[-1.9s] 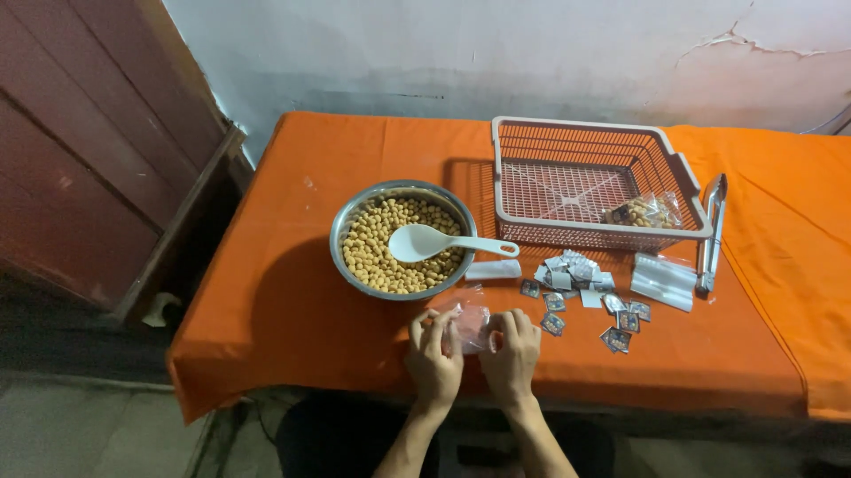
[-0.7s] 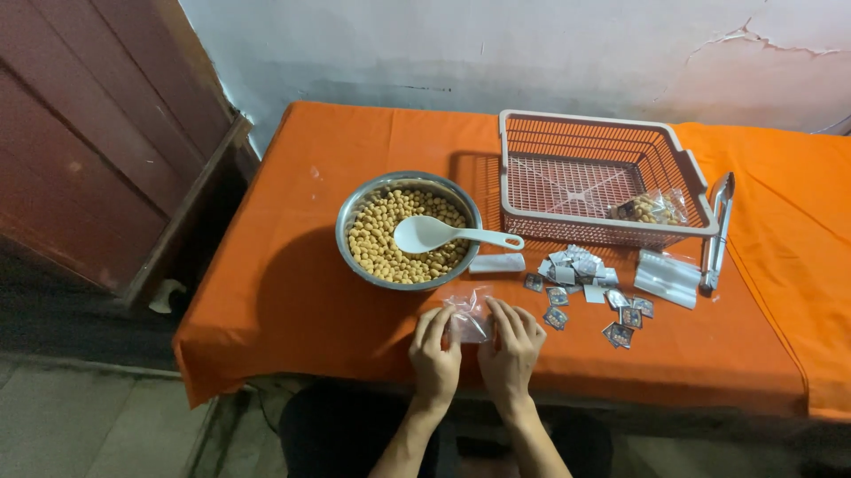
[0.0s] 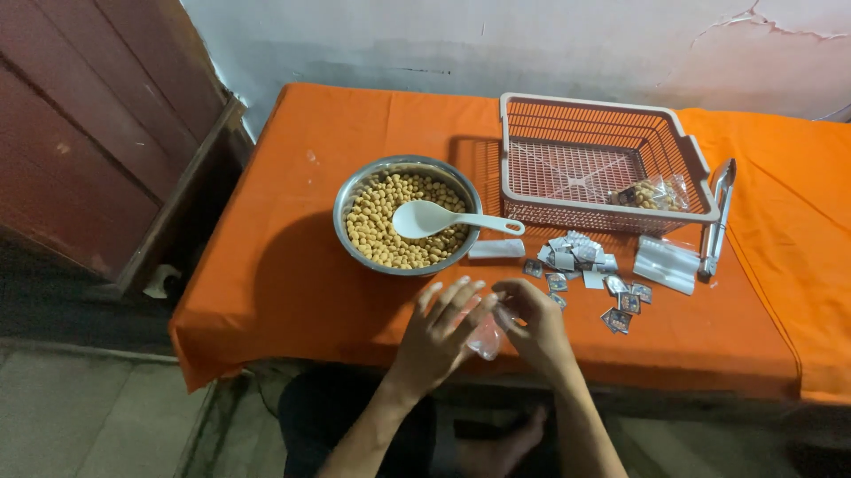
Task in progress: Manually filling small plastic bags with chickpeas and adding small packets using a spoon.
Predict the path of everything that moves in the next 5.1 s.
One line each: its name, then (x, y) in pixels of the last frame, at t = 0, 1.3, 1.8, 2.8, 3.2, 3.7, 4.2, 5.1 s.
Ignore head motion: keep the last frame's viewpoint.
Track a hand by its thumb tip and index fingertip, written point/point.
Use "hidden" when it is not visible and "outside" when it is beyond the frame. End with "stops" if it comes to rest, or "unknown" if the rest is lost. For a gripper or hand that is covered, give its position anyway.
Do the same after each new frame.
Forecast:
small clear plastic bag: (485, 335) (444, 311) (438, 301) (431, 309) (429, 314) (419, 318) (398, 308) (375, 251)
white plastic spoon: (445, 219) (445, 219) (445, 219) (445, 219) (445, 219) (445, 219) (440, 218) (460, 207)
left hand: (473, 334)/(493, 294) (437, 332)/(447, 293) (424, 315)/(426, 293) (477, 341)/(415, 282) (450, 317)/(426, 285) (439, 318)/(415, 287) (419, 315)/(389, 293) (400, 258)/(366, 223)
right hand: (495, 314)/(495, 291) (477, 311)/(446, 281) (465, 294)/(456, 268) (458, 322)/(433, 295) (462, 313)/(429, 297) (443, 319)/(426, 297) (457, 229)/(449, 211) (478, 218)/(476, 201)

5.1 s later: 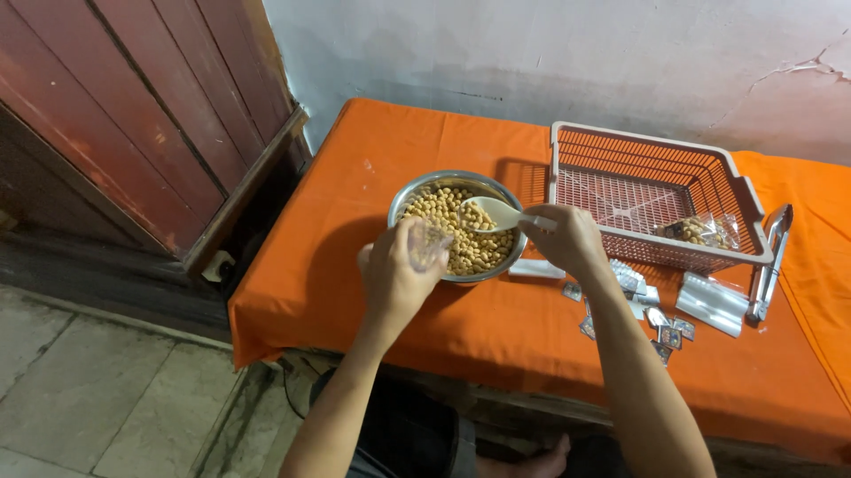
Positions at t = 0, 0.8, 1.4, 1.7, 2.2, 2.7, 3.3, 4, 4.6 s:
small clear plastic bag: (427, 247) (462, 225) (445, 220) stops
white plastic spoon: (508, 216) (499, 213) (521, 199) (502, 232) (507, 198) (476, 210) (496, 229) (499, 200) (473, 207)
left hand: (449, 256)/(422, 220) (476, 241)/(451, 205) (473, 223)/(441, 205) (472, 224)/(441, 207) (472, 226)/(438, 208) (465, 230)/(433, 213) (465, 225)/(435, 204) (472, 231)/(440, 208) (470, 227)/(435, 212)
right hand: (524, 229)/(524, 212) (517, 223)/(510, 210) (529, 203)/(532, 196) (511, 238)/(511, 229) (524, 209)/(532, 199) (485, 223)/(495, 215) (510, 234)/(515, 239) (511, 209)/(513, 200) (485, 219)/(495, 217)

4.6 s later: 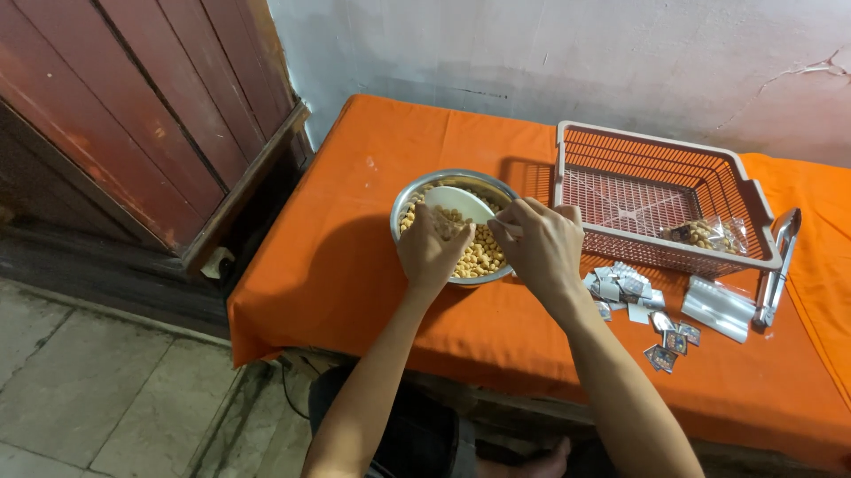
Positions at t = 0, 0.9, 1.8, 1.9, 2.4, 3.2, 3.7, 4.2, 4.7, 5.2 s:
small clear plastic bag: (448, 228) (447, 224) (449, 227) (449, 228) (446, 224) (449, 227) (447, 232) (447, 225) (453, 232) (464, 236)
white plastic spoon: (480, 212) (513, 227) (484, 199) (483, 200) (501, 231) (487, 204) (481, 207) (496, 230) (511, 248) (511, 248)
left hand: (476, 232)/(440, 217) (475, 226)/(441, 208) (476, 228)/(439, 209) (475, 227)/(439, 208) (473, 226)/(441, 207) (476, 229)/(439, 207) (475, 227)/(436, 213) (475, 228)/(440, 202) (484, 235)/(444, 203) (491, 262)/(456, 205)
right hand: (492, 224)/(503, 223) (523, 229)/(530, 231) (498, 209)/(506, 213) (497, 208)/(506, 214) (508, 230)/(514, 233) (502, 214)/(508, 211) (496, 214)/(499, 217) (512, 229)/(515, 227) (474, 221)/(477, 234) (485, 214)/(479, 217)

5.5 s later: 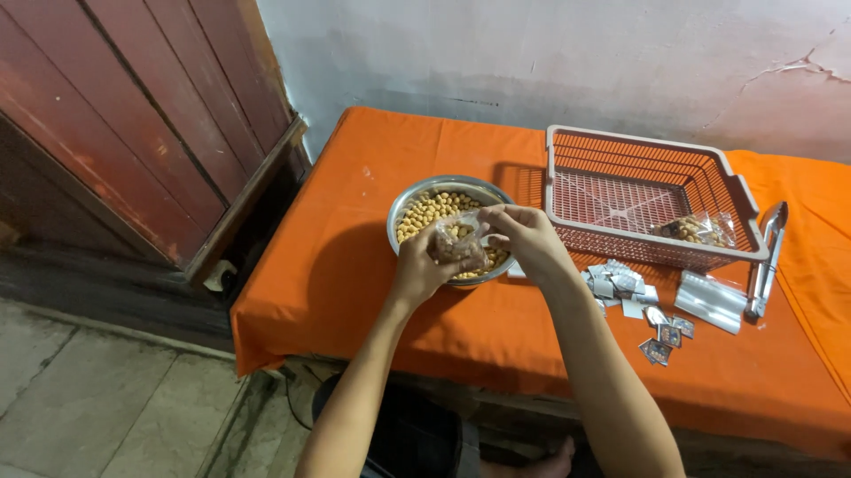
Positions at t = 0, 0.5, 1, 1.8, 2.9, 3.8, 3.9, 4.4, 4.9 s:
small clear plastic bag: (460, 242) (472, 269) (485, 282) (497, 321) (514, 334) (505, 343) (504, 346) (507, 350) (520, 335)
left hand: (483, 265)/(461, 224) (495, 291)/(480, 263) (503, 290)/(492, 258) (521, 327)/(516, 259) (504, 313)/(507, 277) (516, 271)/(506, 246) (515, 279)/(500, 233) (529, 280)/(519, 238) (523, 333)/(508, 259)
right hand: (482, 213)/(478, 217) (487, 303)/(487, 254) (483, 311)/(489, 291) (497, 339)/(500, 333) (506, 334)/(500, 339) (491, 351)/(488, 341) (497, 355)/(488, 345) (496, 358)/(488, 349) (516, 338)/(504, 332)

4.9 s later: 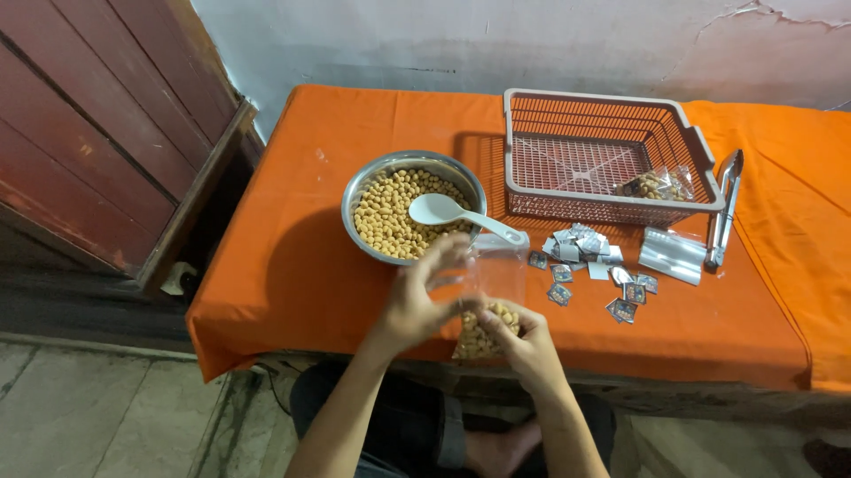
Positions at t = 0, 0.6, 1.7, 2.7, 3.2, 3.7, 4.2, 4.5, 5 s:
small clear plastic bag: (487, 313) (490, 317) (481, 324) (483, 290) (484, 290) (478, 280) (485, 269) stops
left hand: (486, 312)/(469, 238) (501, 359)/(489, 303) (496, 355)/(482, 326) (494, 303)/(475, 278) (476, 289)/(469, 267) (480, 298)/(470, 263) (478, 307)/(473, 261) (472, 309)/(470, 259) (467, 284)/(467, 267)
right hand: (485, 316)/(474, 311) (495, 298)/(483, 302) (474, 365)/(470, 296) (482, 312)/(489, 284) (497, 291)/(500, 257) (490, 291)/(480, 265) (481, 290)/(477, 280) (472, 288)/(472, 272) (479, 286)/(487, 264)

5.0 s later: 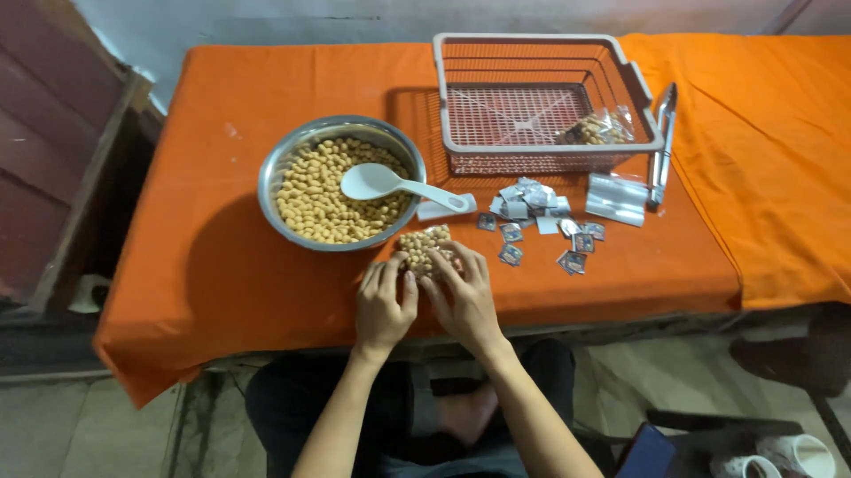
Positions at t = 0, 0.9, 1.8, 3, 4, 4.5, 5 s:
small dark printed packet: (570, 262) (569, 262) (569, 273) (564, 271) (462, 271) (426, 258) (422, 258)
right hand: (423, 276)/(428, 250) (573, 263)/(575, 261) (578, 270)/(576, 270) (574, 275)/(569, 273) (465, 271)/(463, 266) (430, 263)/(427, 250) (421, 263)/(415, 247)

